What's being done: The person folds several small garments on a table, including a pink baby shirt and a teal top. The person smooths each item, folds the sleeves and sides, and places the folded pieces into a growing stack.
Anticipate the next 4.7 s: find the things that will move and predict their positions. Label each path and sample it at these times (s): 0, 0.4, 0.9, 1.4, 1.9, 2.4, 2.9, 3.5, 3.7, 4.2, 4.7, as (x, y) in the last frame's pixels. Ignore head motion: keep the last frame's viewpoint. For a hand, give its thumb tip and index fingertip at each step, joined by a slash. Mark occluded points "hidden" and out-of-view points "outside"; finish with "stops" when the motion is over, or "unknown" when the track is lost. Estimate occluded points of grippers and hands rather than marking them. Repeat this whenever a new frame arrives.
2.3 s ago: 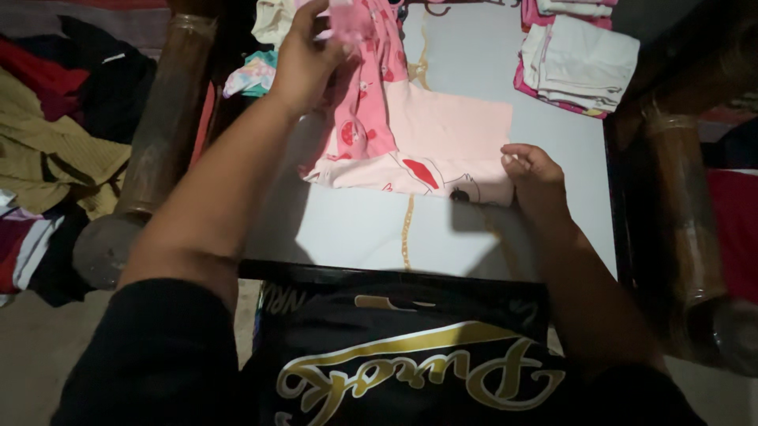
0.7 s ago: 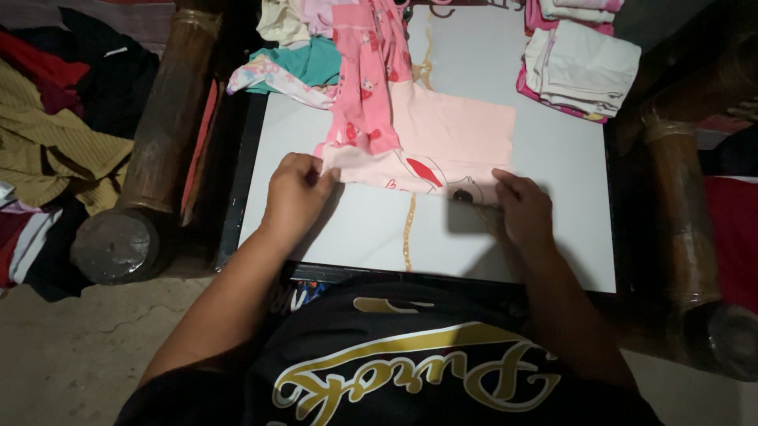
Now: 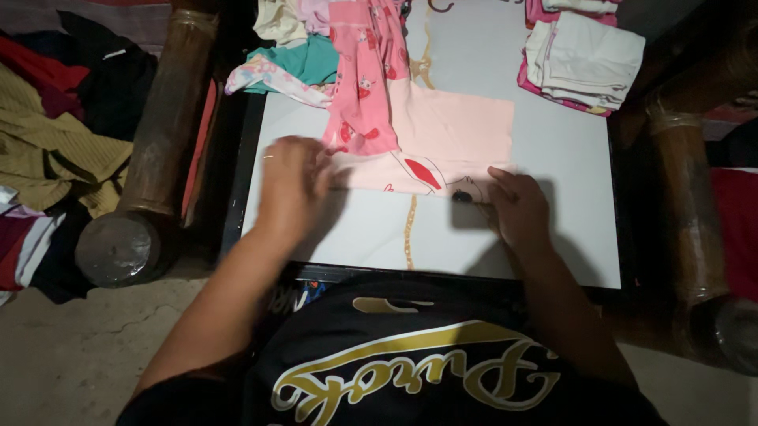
pink long-sleeved baby shirt: (412, 142) (415, 140) (419, 141) (419, 141) (419, 141) (410, 147) (407, 144) (397, 137) (392, 135) (403, 137) (410, 137)
left hand: (330, 170)/(321, 152) (386, 187)/(392, 164) (395, 198)/(406, 173) (400, 208)/(391, 160) (393, 212)/(374, 159) (394, 167)/(396, 136) (396, 174)/(401, 141) (385, 170)/(385, 165) (381, 171)/(384, 163) (379, 196)/(385, 173) (364, 180)/(369, 174)
right hand: (495, 190)/(494, 182) (497, 187)/(502, 174) (491, 187)/(508, 163) (457, 197)/(486, 158) (461, 195)/(492, 154) (372, 33)/(384, 13) (374, 10)/(381, 6) (366, 22)/(360, 4) (393, 52)/(386, 41) (501, 184)/(487, 173) (502, 173)/(499, 159)

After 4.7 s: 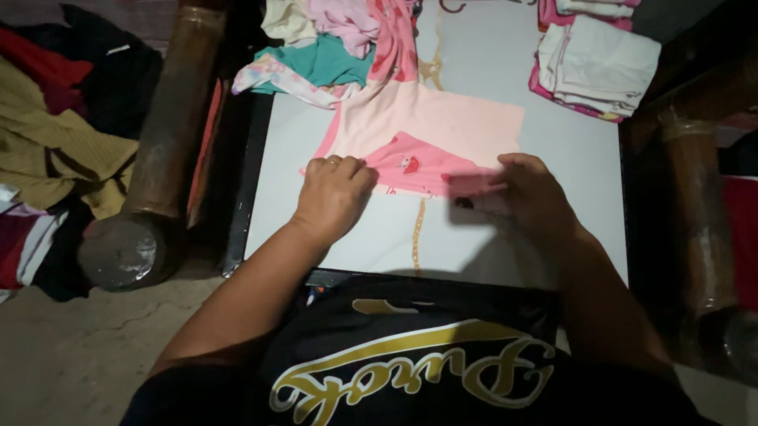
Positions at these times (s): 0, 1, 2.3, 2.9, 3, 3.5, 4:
pink long-sleeved baby shirt: (417, 142) (433, 152) (433, 152) (443, 165) (444, 165) (443, 173) (438, 178)
left hand: (369, 183)/(373, 177) (423, 191)/(411, 143) (423, 145)/(418, 116) (381, 88)/(376, 77) (388, 82)/(375, 71) (389, 131)/(384, 72) (380, 154)/(389, 112)
right hand: (507, 178)/(504, 163) (426, 199)/(449, 151) (467, 162)/(473, 130) (507, 137)/(516, 129) (510, 136)/(520, 133) (529, 168)/(525, 163) (512, 196)/(509, 184)

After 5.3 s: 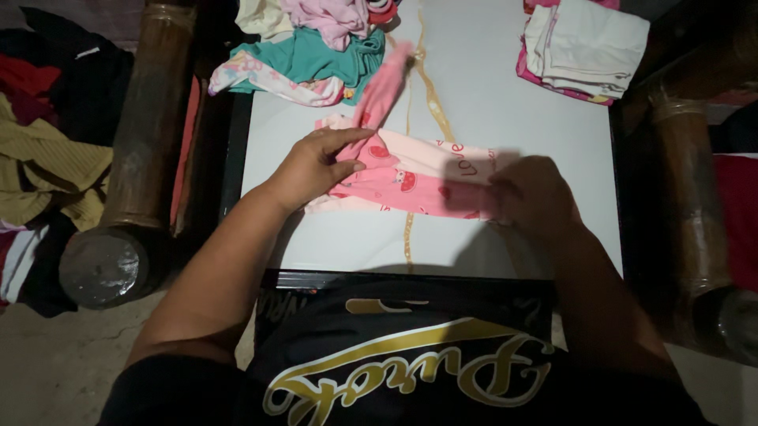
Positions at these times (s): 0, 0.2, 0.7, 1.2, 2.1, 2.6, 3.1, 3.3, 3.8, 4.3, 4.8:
pink long-sleeved baby shirt: (409, 173) (406, 170) (402, 173) (393, 170) (387, 177) (391, 170) (393, 168) (396, 167) (394, 168) (403, 173) (404, 170)
left hand: (361, 170)/(369, 130) (359, 165)/(360, 122) (359, 170)/(355, 113) (335, 116)/(324, 80) (371, 89)/(388, 84) (327, 126)/(337, 128) (336, 131)/(332, 140) (342, 128)/(337, 149) (392, 189)/(369, 159) (378, 185)/(386, 163) (408, 164)/(424, 138)
right hand: (494, 193)/(494, 180) (478, 193)/(483, 159) (454, 112)/(456, 106) (411, 71)/(422, 69) (408, 120)/(427, 97) (459, 93)/(471, 95) (467, 134)/(466, 99) (472, 129)/(472, 101) (460, 141)/(466, 97) (467, 159)/(475, 156) (457, 164)/(469, 129)

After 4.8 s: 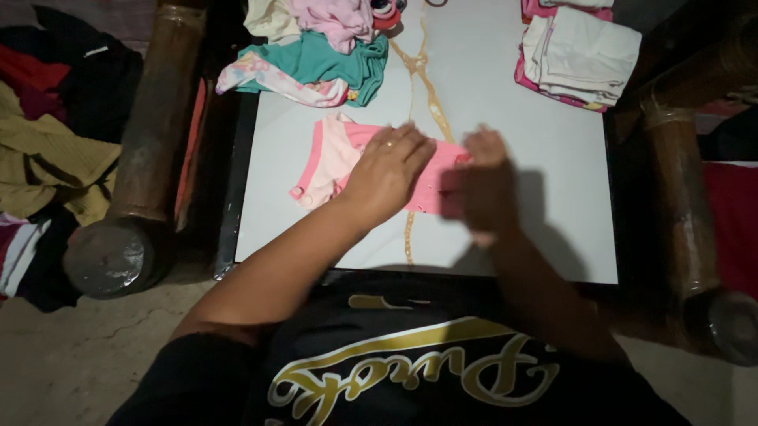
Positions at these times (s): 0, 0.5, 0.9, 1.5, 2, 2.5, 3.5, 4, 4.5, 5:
pink long-sleeved baby shirt: (412, 172) (414, 173) (416, 177) (417, 177) (407, 187) (409, 201) (426, 179) (432, 174) stops
left hand: (416, 166)/(431, 142) (410, 169)/(390, 127) (370, 161)/(366, 150) (353, 185)/(349, 170) (344, 244)/(362, 227) (356, 253)/(366, 239) (416, 152)/(412, 107) (435, 194)/(435, 181) (439, 212)/(445, 184) (442, 213)/(452, 184)
right hand: (462, 168)/(474, 135) (435, 183)/(446, 146) (427, 186)/(432, 136) (394, 264)/(380, 233) (435, 256)/(413, 249) (432, 271)/(421, 246) (450, 168)/(486, 133) (437, 130)/(442, 130) (411, 123)/(425, 122) (440, 106)/(437, 108)

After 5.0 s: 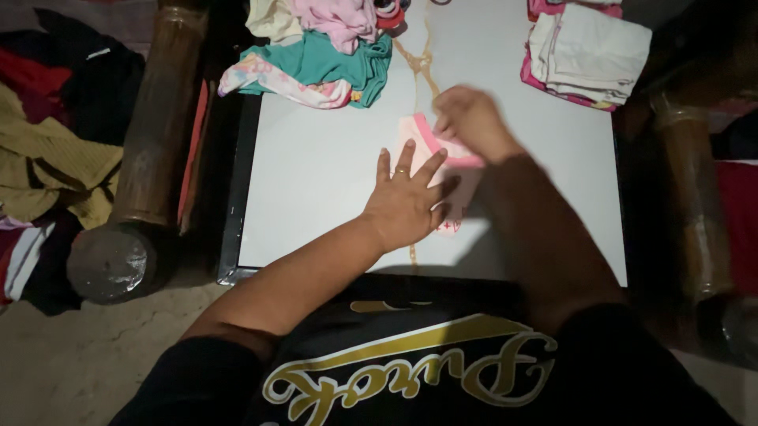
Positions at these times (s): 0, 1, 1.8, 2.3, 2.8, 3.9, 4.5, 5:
pink long-sleeved baby shirt: (438, 175) (455, 184) (467, 177) (478, 151) (497, 39) (494, 35) (486, 40) (486, 40)
teal strappy top: (327, 64) (327, 64) (327, 64) (327, 64) (327, 64) (327, 64) (326, 78) (403, 97)
white and pink patterned garment: (278, 82) (278, 82) (278, 82) (278, 82) (278, 82) (278, 82) (278, 82) (327, 95)
left hand: (445, 212)/(455, 181) (443, 176)/(429, 131) (447, 180)/(411, 124) (431, 171)/(399, 120) (416, 170)/(395, 127) (415, 171)/(406, 133) (358, 142)/(322, 121) (381, 143)/(353, 113)
right hand: (444, 100)/(441, 102) (488, 155)/(513, 128) (486, 188)/(490, 166) (488, 166)/(488, 139) (513, 48)/(526, 20) (444, 38)/(461, 9) (369, 76)/(375, 68) (447, 97)/(450, 86)

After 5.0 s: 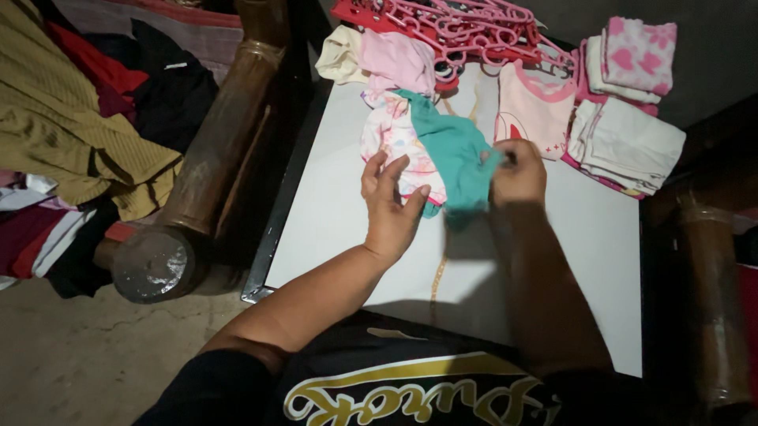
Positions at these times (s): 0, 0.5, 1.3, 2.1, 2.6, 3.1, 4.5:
teal strappy top: (454, 151) (461, 163) (492, 193) (452, 190) (461, 199) (442, 191) (456, 221)
white and pink patterned garment: (397, 144) (406, 157) (373, 158) (369, 185) stops
left hand: (427, 190)/(407, 159) (403, 191)/(414, 183) (331, 156)/(322, 127) (449, 206)/(451, 204) (417, 172)/(418, 166) (380, 154)/(376, 147) (452, 199)/(445, 184)
right hand: (492, 157)/(497, 148) (478, 182)/(488, 172) (548, 182)/(562, 173) (462, 197)/(458, 194) (529, 189)/(524, 182) (533, 191)/(538, 185) (516, 183)/(500, 182)

